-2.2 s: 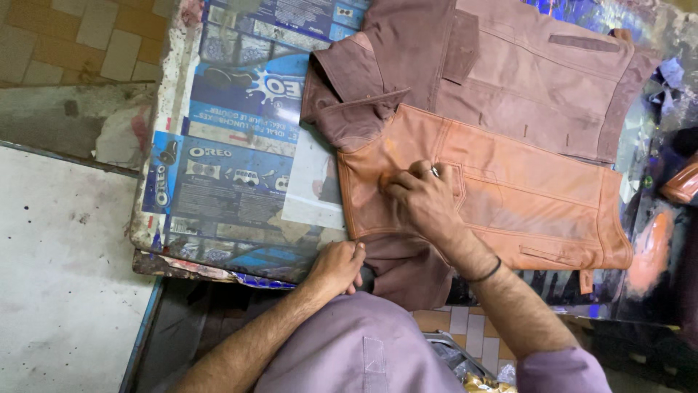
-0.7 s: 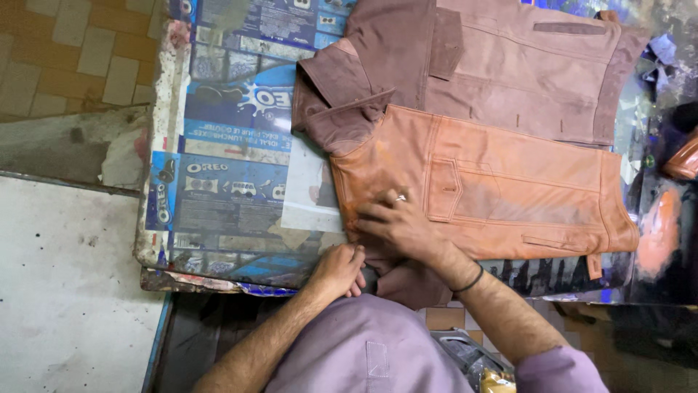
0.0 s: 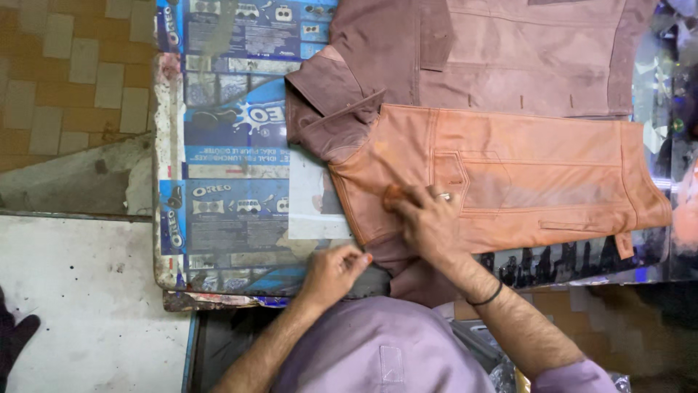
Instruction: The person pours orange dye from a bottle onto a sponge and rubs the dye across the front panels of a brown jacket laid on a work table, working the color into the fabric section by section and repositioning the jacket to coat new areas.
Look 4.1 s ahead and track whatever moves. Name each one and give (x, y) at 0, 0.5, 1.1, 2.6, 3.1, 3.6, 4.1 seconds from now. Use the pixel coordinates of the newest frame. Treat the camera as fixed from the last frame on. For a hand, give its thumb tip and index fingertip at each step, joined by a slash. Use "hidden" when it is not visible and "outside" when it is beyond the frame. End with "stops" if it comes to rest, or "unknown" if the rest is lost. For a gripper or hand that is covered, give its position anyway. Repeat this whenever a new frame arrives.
orange dye-soaked sponge: (395, 198) (350, 169) (363, 213) (432, 179) (466, 194) (671, 219) (695, 228)
left hand: (368, 253)/(361, 254) (350, 117)/(332, 108) (345, 118)/(327, 110) (324, 120)/(314, 113) (300, 123)/(290, 111) (303, 145)/(278, 119) (325, 129)/(301, 117)
right hand: (406, 213)/(391, 201) (351, 188)/(343, 174) (370, 233)/(356, 218) (423, 201)/(414, 185) (460, 214)/(455, 196) (653, 225)/(690, 210) (608, 147)/(650, 122)

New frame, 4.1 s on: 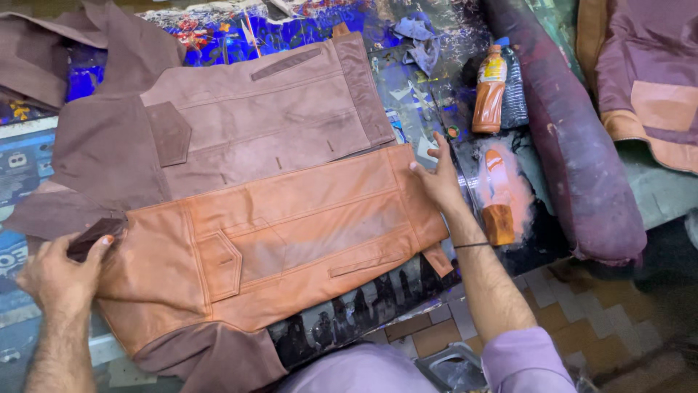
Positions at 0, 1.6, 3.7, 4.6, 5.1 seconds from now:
brown and orange leather jacket: (231, 183) (217, 180) (165, 213) (178, 209) (147, 250)
right hand: (413, 166)/(439, 134) (374, 119)/(392, 94) (309, 347)/(335, 306) (310, 254)/(333, 220) outside/(151, 368)

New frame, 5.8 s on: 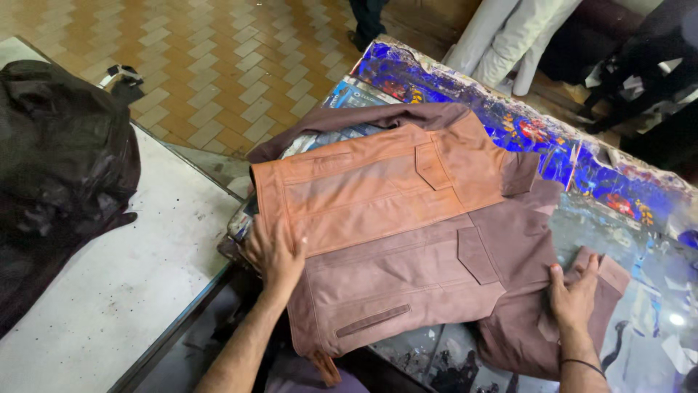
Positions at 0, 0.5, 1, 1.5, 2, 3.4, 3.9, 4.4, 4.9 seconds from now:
brown and orange leather jacket: (417, 227) (423, 239) (443, 269) (423, 272) (435, 276) (472, 307) (482, 324) (476, 320) (469, 313)
left hand: (307, 243)/(283, 220) (300, 233)/(268, 203) (358, 210)/(344, 171) (310, 218)/(298, 207) (322, 226)/(309, 228) outside/(626, 392) unknown
right hand: (552, 262)/(599, 250) (539, 322)/(583, 316) outside outside (565, 386)/outside outside outside outside outside

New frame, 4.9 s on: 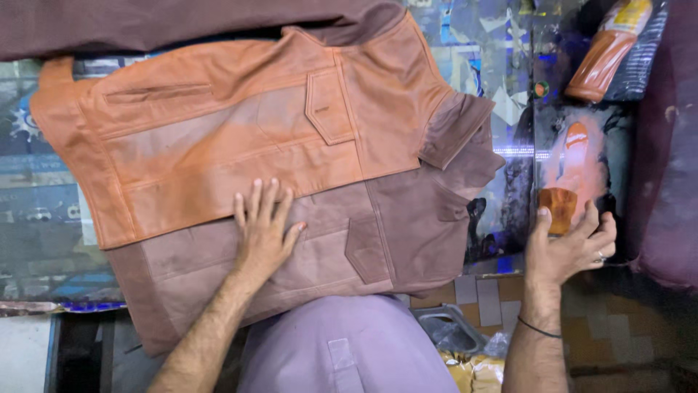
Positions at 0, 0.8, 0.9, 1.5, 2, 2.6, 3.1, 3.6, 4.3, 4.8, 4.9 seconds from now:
brown and orange leather jacket: (294, 196) (294, 196) (294, 196) (294, 196) (294, 196) (294, 196) (294, 196) (294, 196) (294, 196) (274, 209) (267, 210)
orange dye-soaked sponge: (557, 210) (533, 172) (484, 147) (345, 40) (410, 93) (566, 191) (572, 189) (573, 195) (359, 225) (375, 236) (371, 236)
left hand: (302, 225)/(288, 187) (336, 96)/(327, 72) (338, 100)/(336, 79) (355, 112)/(355, 103) (321, 97)/(312, 81) (365, 172)/(350, 137) (379, 206)/(369, 168) (324, 231)/(318, 199) (246, 248)/(239, 217) (164, 217)/(153, 191) (153, 214)/(134, 190)
right hand: (540, 215)/(582, 207) (559, 171)/(550, 145) (504, 146)/(499, 120) (359, 58)/(350, 37) (421, 100)/(424, 76) (574, 188)/(585, 177) (580, 183)/(585, 175) (573, 193)/(590, 181) (382, 229)/(379, 201) (399, 243)/(390, 215) (394, 244)/(388, 215)

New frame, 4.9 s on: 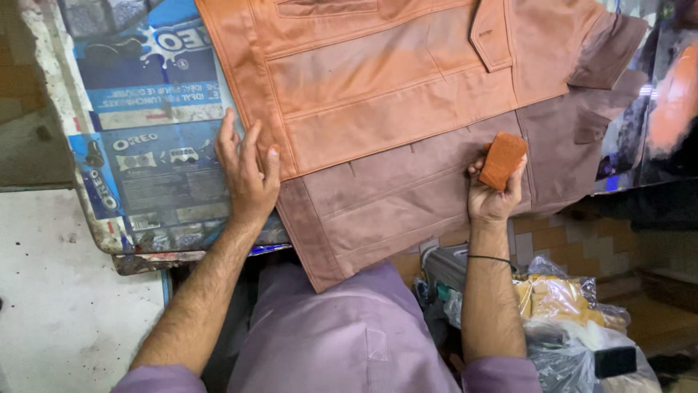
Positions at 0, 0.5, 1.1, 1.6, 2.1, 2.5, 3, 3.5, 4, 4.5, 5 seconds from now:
brown and orange leather jacket: (438, 133) (435, 131) (435, 131) (435, 131) (427, 134) (425, 147) (422, 156) (428, 157) (447, 163) (443, 145) (443, 145)
orange dye-soaked sponge: (503, 160) (490, 165) (482, 171) (484, 183) (484, 192) (486, 72) (440, 45) (483, 19) (456, 31) (455, 33) (425, 36)
left hand: (279, 152)/(263, 125) (335, 253)/(330, 209) (430, 47)/(446, 36) (454, 20)/(488, 28) (513, 13)/(514, 0) (492, 7)/(505, 17) (487, 10)/(504, 20) (489, 13)/(509, 22) (496, 21)/(517, 26) outside (345, 100)/(345, 38)
right hand: (524, 167)/(509, 142) (514, 168)/(505, 144) (505, 179)/(501, 152) (507, 191)/(500, 163) (510, 196)/(495, 172) (479, 92)/(496, 73) (441, 60)/(440, 37) (457, 41)/(459, 21) (467, 40)/(465, 21) (448, 49)/(448, 35) (436, 40)/(433, 23)

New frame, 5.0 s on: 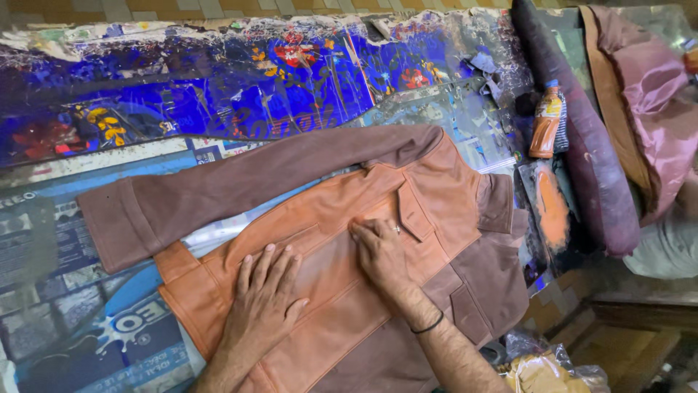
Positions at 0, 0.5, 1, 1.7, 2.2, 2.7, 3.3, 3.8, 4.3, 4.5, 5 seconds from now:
brown and orange leather jacket: (398, 306) (398, 306) (410, 302) (412, 298) (402, 309) stops
orange dye-soaked sponge: (359, 227) (392, 245) (403, 240) (396, 231) (403, 239) (392, 224) (382, 254) (393, 220) (388, 245) (420, 225) (421, 214)
left hand: (305, 302)/(295, 255) (351, 242)/(358, 227) (403, 196)/(426, 178) (412, 183)/(420, 166) (340, 302)/(336, 250) (328, 321)/(307, 265) stops
right hand: (368, 228)/(363, 217) (396, 259)/(391, 246) (411, 251)/(403, 237) (412, 238)/(403, 231) (408, 254)/(403, 246) (395, 236)/(386, 233) (396, 259)/(388, 252) (393, 235)/(385, 231) (396, 252)/(389, 245) (419, 237)/(413, 228) (428, 221)/(429, 213)

